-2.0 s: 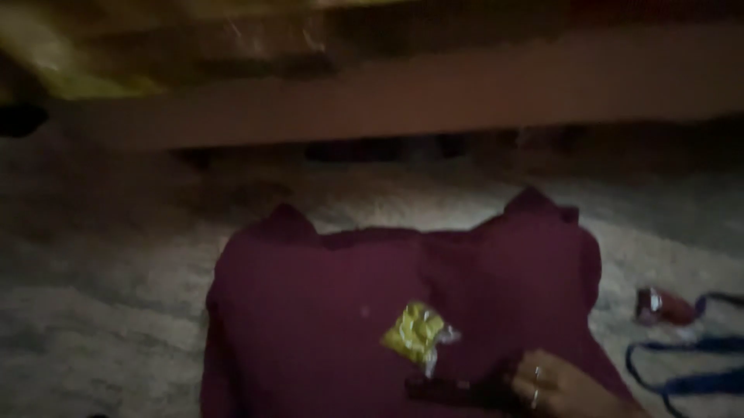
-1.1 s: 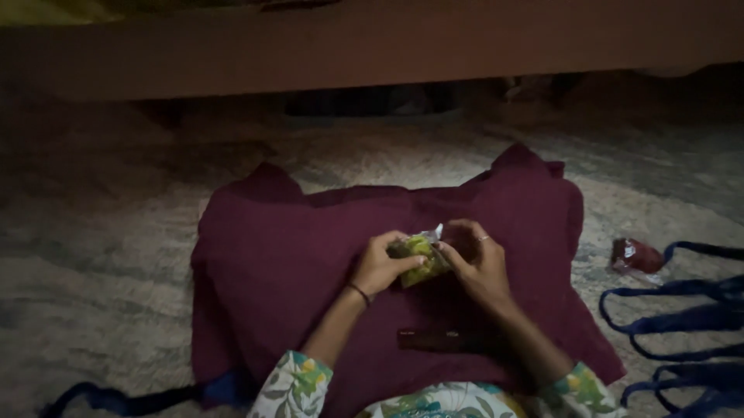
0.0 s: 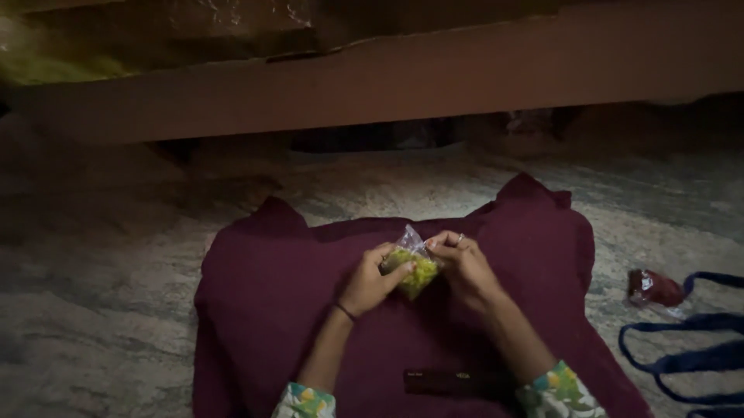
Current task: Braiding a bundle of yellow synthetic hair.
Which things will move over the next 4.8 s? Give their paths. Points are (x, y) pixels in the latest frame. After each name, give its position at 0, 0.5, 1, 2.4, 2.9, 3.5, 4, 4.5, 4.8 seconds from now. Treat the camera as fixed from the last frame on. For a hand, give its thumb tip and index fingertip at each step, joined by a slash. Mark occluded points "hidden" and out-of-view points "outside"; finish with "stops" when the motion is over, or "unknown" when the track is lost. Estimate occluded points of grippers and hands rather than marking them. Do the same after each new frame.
yellow synthetic hair bundle: (413, 269) (412, 261) (403, 253) (402, 266) (393, 272) (394, 246) (394, 266) (404, 274) (411, 268)
clear plastic wrapper: (413, 260) (411, 255) (408, 241) (403, 249) (396, 248) (389, 241) (389, 254) (400, 265) (406, 262)
left hand: (411, 264)/(410, 255) (412, 250)/(414, 244) (395, 236)/(398, 235) (392, 239)/(395, 238) (390, 237)/(386, 239) (376, 239)/(371, 241) (375, 241)/(370, 245) (386, 243)/(381, 245) (399, 255)/(409, 250)
right hand: (433, 243)/(431, 245) (431, 247)/(422, 248) (412, 257)/(422, 245) (409, 249)/(413, 245) (403, 253)/(405, 244) (396, 264)/(386, 242) (413, 285)/(398, 281) (412, 277)/(426, 289) (405, 278)/(427, 290)

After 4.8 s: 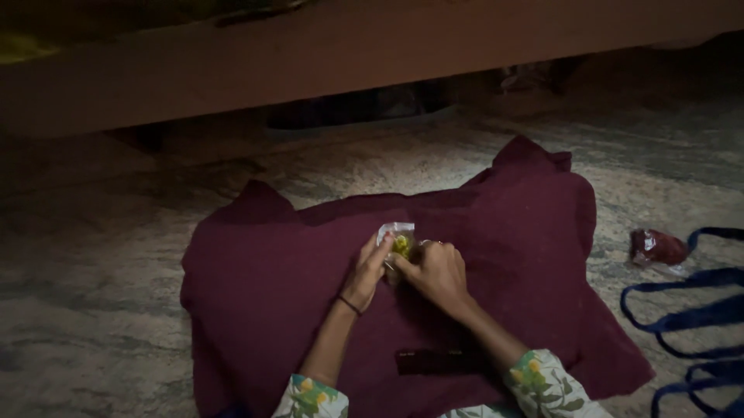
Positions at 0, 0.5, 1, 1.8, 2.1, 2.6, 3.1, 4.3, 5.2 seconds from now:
yellow synthetic hair bundle: (401, 247) (410, 235) (434, 95) (320, 135) (288, 152) (275, 150) (281, 143) (82, 115) (369, 229)
clear plastic wrapper: (396, 242) (412, 223) hidden hidden hidden hidden hidden hidden hidden
left hand: (387, 235)/(398, 229) (385, 225)/(392, 235) (316, 162)/(323, 162) (251, 104)/(259, 113) (185, 89)/(226, 104) (258, 121)/(250, 92) (198, 127)/(192, 114) outside (377, 232)/(377, 188)
right hand: (396, 258)/(420, 268) (435, 213)/(429, 223) (461, 75)/(428, 63) (319, 100)/(296, 89) (282, 111)/(257, 114) (297, 126)/(275, 126) (342, 168)/(336, 166) (211, 132)/(211, 124) (397, 233)/(386, 190)

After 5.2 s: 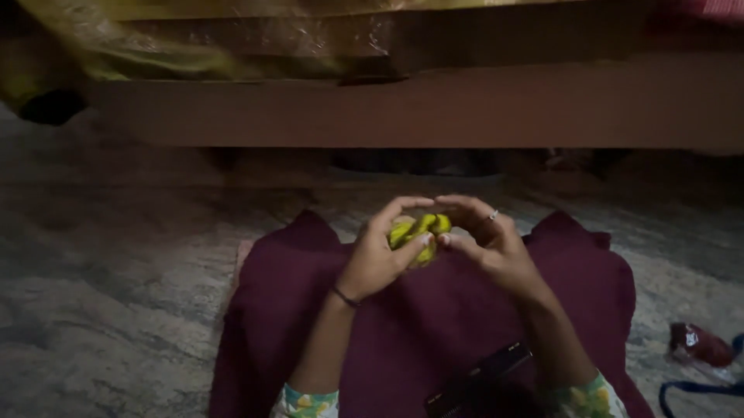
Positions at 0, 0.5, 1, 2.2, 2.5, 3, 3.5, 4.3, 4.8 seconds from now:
yellow synthetic hair bundle: (418, 235) (450, 225) (440, 243) (438, 243) (429, 248) (426, 235) (448, 238) (466, 236) (478, 242)
left hand: (427, 238)/(431, 199) (405, 240)/(403, 224) (433, 235)/(430, 223) (438, 243)/(431, 237) (421, 234)/(414, 229) (419, 234)/(416, 230) (440, 228)/(433, 222) (452, 232)/(454, 221) (456, 222)/(459, 216)
right hand: (444, 242)/(439, 202) (480, 214)/(478, 199) (449, 239)/(447, 220) (444, 246)/(452, 239) (437, 253)/(436, 236) (437, 239)/(447, 240) (463, 226)/(459, 226) (477, 227)/(476, 220) (476, 254)/(475, 206)

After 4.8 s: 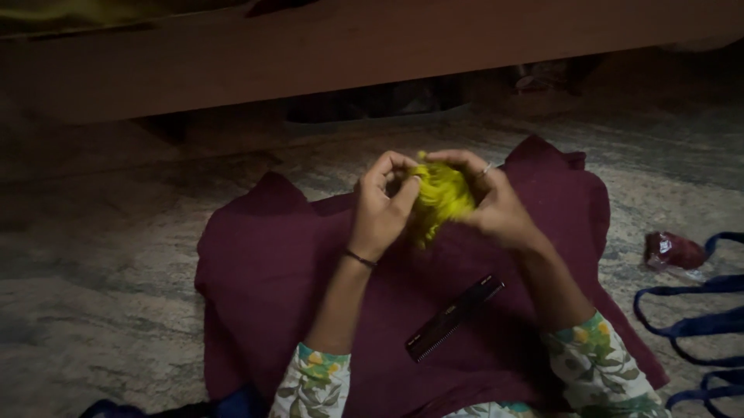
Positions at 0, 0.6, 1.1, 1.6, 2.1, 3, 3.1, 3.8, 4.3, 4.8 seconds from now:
yellow synthetic hair bundle: (439, 197) (400, 203) (396, 201) (389, 189) (396, 200) (426, 197) (437, 196) (479, 169) (463, 174) (410, 185)
left hand: (415, 178)/(418, 172) (346, 168)/(343, 141) (384, 174)/(384, 159) (383, 176)/(383, 160) (390, 180)/(394, 166) (388, 188)/(391, 170) (384, 196)/(388, 176) (435, 173)/(436, 147) (445, 196)/(461, 162) (407, 191)/(405, 171)
right hand: (439, 211)/(433, 159) (455, 232)/(440, 214) (413, 215)/(401, 186) (398, 215)/(392, 191) (412, 218)/(408, 200) (472, 205)/(465, 178) (507, 189)/(498, 162) (486, 178)/(469, 146) (463, 173)/(451, 162) (432, 188)/(424, 171)

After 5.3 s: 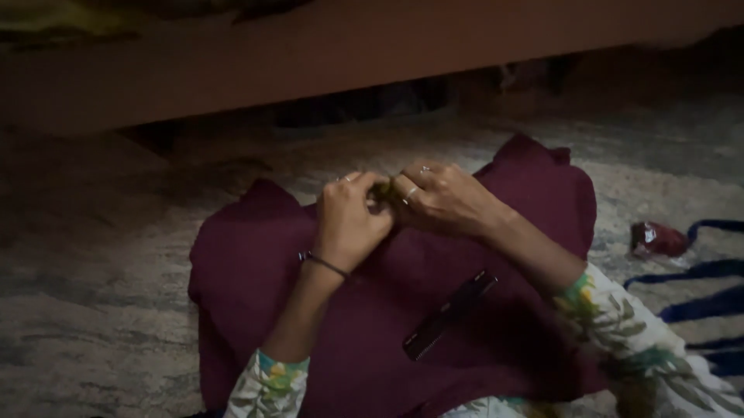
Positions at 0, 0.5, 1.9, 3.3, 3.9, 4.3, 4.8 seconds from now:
yellow synthetic hair bundle: (385, 192) (401, 194) (396, 191) (424, 175) (389, 190) (472, 216) (480, 207)
left hand: (384, 200)/(384, 182) (394, 199)/(391, 188) (393, 202)/(387, 198) (384, 184)/(389, 174) (308, 173)/(311, 168) (466, 258)/(464, 195) (435, 216)/(438, 202)
right hand: (395, 206)/(404, 191) (405, 207)/(409, 196) (418, 206)/(405, 188) (442, 168)/(429, 158) (474, 213)/(469, 228) (501, 222)/(512, 241) (480, 259)/(480, 236)

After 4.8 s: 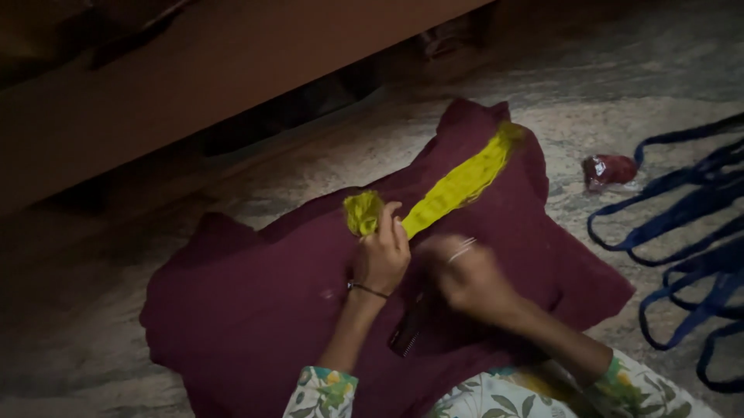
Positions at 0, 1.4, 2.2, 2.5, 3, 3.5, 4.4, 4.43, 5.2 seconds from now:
yellow synthetic hair bundle: (439, 200) (429, 213) stops
dark comb: (417, 313) (535, 112) (495, 153) (508, 140) (530, 122) (464, 176) (467, 176) (474, 169) (503, 135)
left hand: (398, 219)/(398, 203) (386, 253)/(383, 230) (385, 258)/(383, 248) (385, 257)/(382, 245) (382, 260)/(382, 252) (382, 262)/(383, 254) stops
right hand: (449, 254)/(445, 230) (535, 152)/(537, 156) (519, 172)/(520, 175) (523, 170)/(523, 174) (543, 159)/(544, 158) (507, 181)/(498, 167) (514, 181)/(504, 172) (512, 186)/(497, 174) (508, 145)/(504, 133)

